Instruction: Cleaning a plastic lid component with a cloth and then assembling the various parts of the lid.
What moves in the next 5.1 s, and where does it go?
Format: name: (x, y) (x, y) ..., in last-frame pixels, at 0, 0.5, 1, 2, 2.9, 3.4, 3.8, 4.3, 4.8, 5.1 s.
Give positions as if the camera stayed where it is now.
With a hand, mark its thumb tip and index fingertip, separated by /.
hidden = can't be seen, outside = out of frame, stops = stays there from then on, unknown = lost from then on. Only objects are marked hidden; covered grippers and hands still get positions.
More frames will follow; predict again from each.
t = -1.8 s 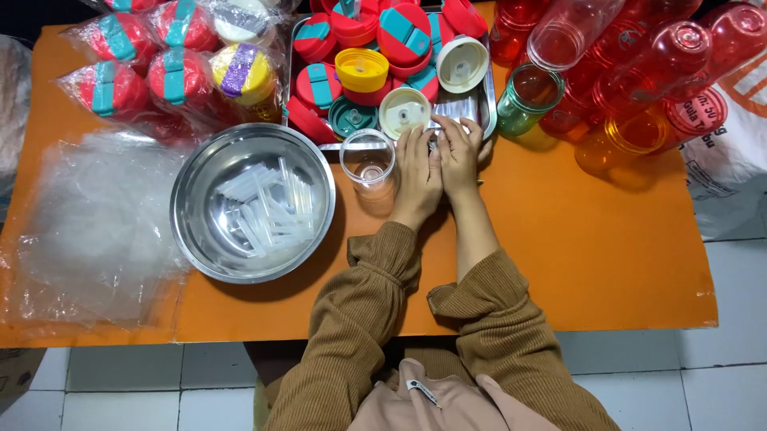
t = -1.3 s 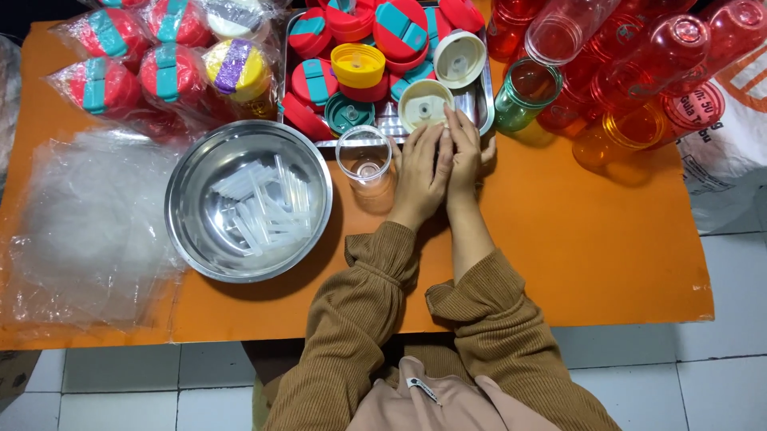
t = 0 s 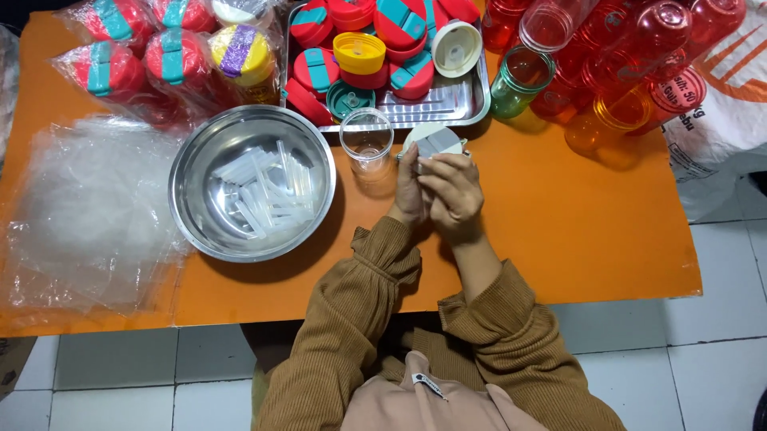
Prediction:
white plastic lid with gray flip cap: (433, 145) (414, 144) (420, 144) (419, 148) (422, 155) (420, 154) (425, 152) (426, 152) (419, 151) (419, 160)
striped cleaning cloth: (401, 157) (452, 164) (489, 129) (411, 147) (422, 163) (419, 150) (400, 162) (394, 166) (386, 177) (414, 165)
left hand: (414, 144)/(438, 139) (383, 144)/(423, 126) (390, 141)/(429, 129) (399, 136)/(421, 126) (391, 134)/(423, 125) (395, 150)/(415, 120) (398, 153)/(418, 125) (404, 182)/(401, 159) (398, 178)/(400, 155) (384, 142)/(424, 132)
right hand: (430, 181)/(417, 181) (444, 169)/(446, 145) (509, 143)/(516, 128) (420, 163)/(414, 140) (436, 169)/(427, 166) (428, 169)/(419, 149) (409, 182)/(402, 159) (414, 184)/(408, 157) (405, 197)/(396, 170) (424, 189)/(415, 170)

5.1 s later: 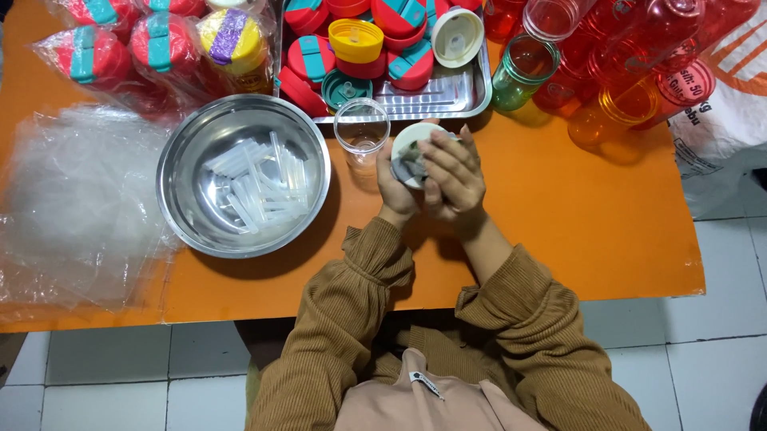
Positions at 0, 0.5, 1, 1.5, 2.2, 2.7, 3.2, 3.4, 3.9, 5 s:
white plastic lid with gray flip cap: (419, 153) (427, 144) (430, 141) (433, 153) (417, 140) (418, 149) (433, 164) (429, 165) (414, 154) (415, 157)
striped cleaning cloth: (415, 158) (397, 174) (407, 181) (445, 133) (426, 161) (422, 165) (452, 161) (460, 157) (428, 175) (427, 175)
left hand: (384, 134)/(425, 125) (388, 124)/(441, 130) (382, 135)/(459, 128) (417, 144)/(433, 116) (403, 139)/(409, 107) (401, 150)/(401, 123) (422, 164)/(422, 129) (416, 166)/(423, 132) (393, 162)/(399, 130) (392, 158)/(402, 129)
right hand: (425, 183)/(416, 163) (413, 194)/(400, 174) (425, 198)/(416, 184) (450, 157)/(448, 128) (408, 181)/(421, 148) (418, 177)/(426, 169) (462, 162)/(452, 161) (460, 156)/(463, 150) (422, 189)/(417, 175) (422, 185)/(417, 179)

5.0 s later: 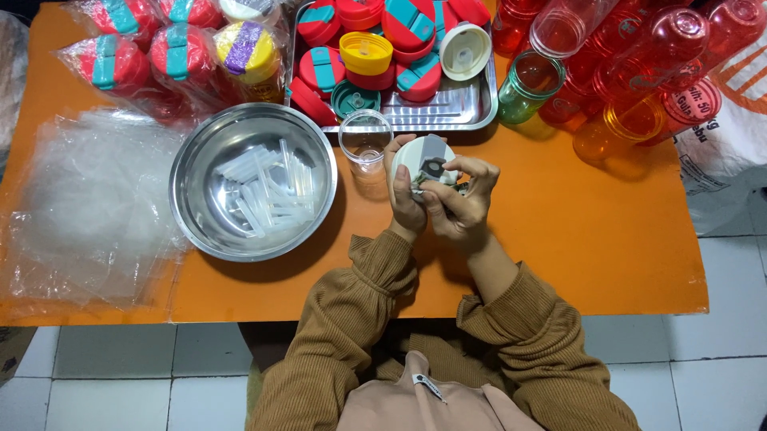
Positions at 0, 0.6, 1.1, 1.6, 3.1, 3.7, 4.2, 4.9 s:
white plastic lid with gray flip cap: (423, 166) (425, 168) (426, 165) (429, 167) (429, 167) (429, 167) (430, 170) (440, 158)
striped cleaning cloth: (434, 186) (450, 205) (452, 175) (452, 175) (449, 167) (453, 163) (448, 216) (459, 198)
left hand: (400, 167)/(411, 139) (400, 176)/(407, 142) (401, 170)/(403, 142) (402, 169)/(405, 145) (410, 170)/(407, 145) (401, 169)/(412, 141) (407, 171)/(421, 138) (436, 168)/(442, 134)
right hand: (428, 195)/(424, 188) (460, 200)/(450, 192) (443, 179)/(435, 170) (448, 180)/(439, 174) (444, 187)/(435, 159) (462, 173)/(455, 152) (457, 198)/(447, 184) (438, 195)/(449, 165)

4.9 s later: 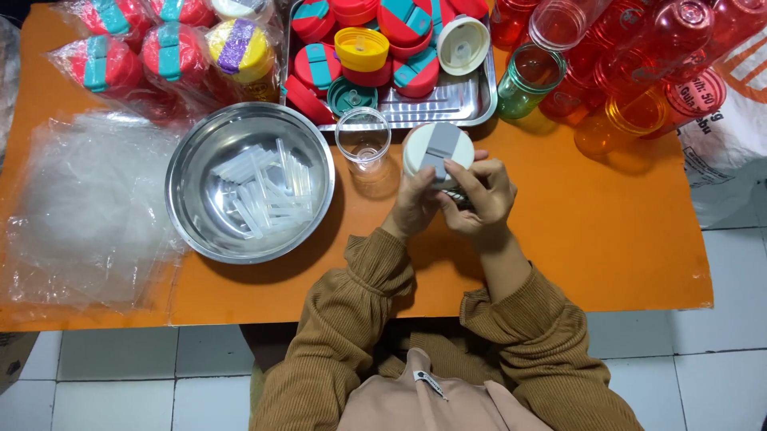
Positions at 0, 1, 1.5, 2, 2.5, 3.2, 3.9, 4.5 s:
white plastic lid with gray flip cap: (437, 154) (432, 154) (438, 158) (423, 155) (435, 153) (437, 166) (438, 156) (421, 153)
striped cleaning cloth: (457, 195) (469, 186) (444, 157) (415, 174) (437, 144) (455, 136) (450, 163) (414, 160)
left hand: (434, 165)/(439, 130) (425, 162)/(435, 136) (407, 151)/(428, 129) (379, 147)/(408, 120) (412, 157)/(427, 118) (406, 162)/(434, 132) (409, 154)/(431, 133) (367, 143)/(430, 121)
right hand: (436, 192)/(446, 162) (453, 191)/(473, 164) (448, 176)/(445, 165) (431, 204)/(418, 188) (434, 196)/(429, 159) (461, 187)/(450, 153) (448, 191)/(445, 166) (413, 196)/(413, 182)

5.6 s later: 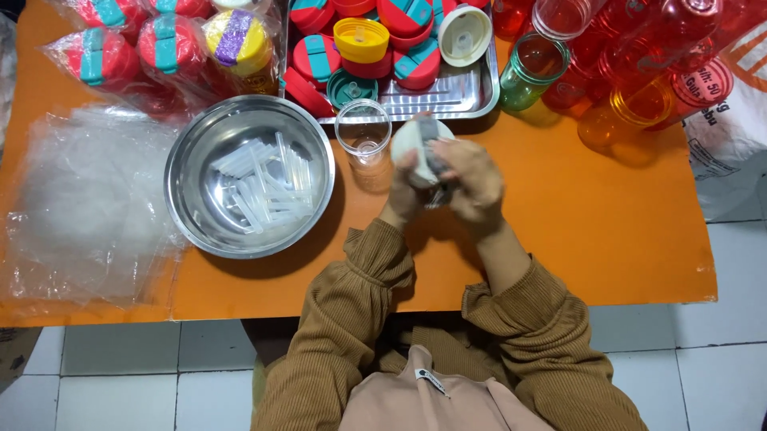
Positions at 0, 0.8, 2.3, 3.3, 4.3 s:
striped cleaning cloth: (437, 192) (464, 185) (450, 159) (450, 163) (448, 177)
left hand: (416, 144)/(444, 114) (407, 144)/(449, 125) (397, 140)/(432, 127) (398, 145)/(435, 123) (426, 139)/(441, 129)
right hand: (440, 174)/(433, 149) (469, 181)/(470, 161) (440, 174)/(432, 166) (443, 174)/(435, 167) (454, 162)/(439, 160)

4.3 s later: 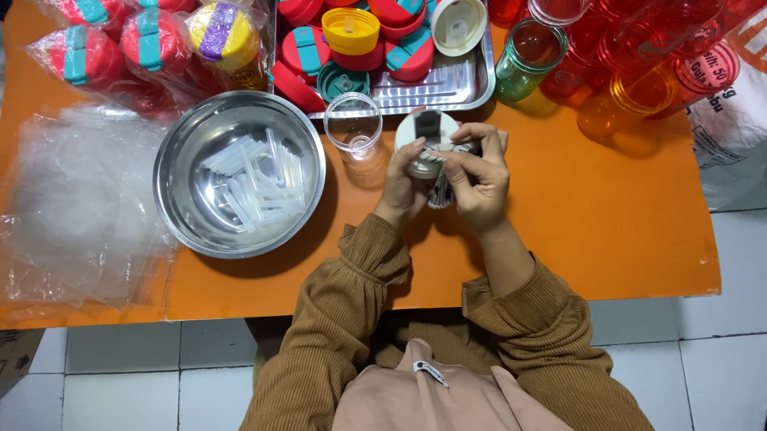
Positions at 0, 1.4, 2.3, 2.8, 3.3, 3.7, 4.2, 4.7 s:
striped cleaning cloth: (441, 174) (439, 156) (450, 163) (444, 174) (441, 172) (471, 156) stops
left hand: (420, 135)/(435, 123) (426, 141)/(421, 122) (434, 133)/(428, 120) (436, 136)/(427, 120) (428, 131)/(423, 120) (427, 135)/(425, 123) (438, 144)/(425, 109) (425, 136)/(429, 107)
right hand: (447, 158)/(432, 156) (440, 157)/(431, 133) (465, 149)/(452, 135) (457, 151)/(441, 130) (451, 152)/(447, 125) (480, 133)/(473, 125) (449, 153)/(461, 112) (452, 153)/(449, 140)

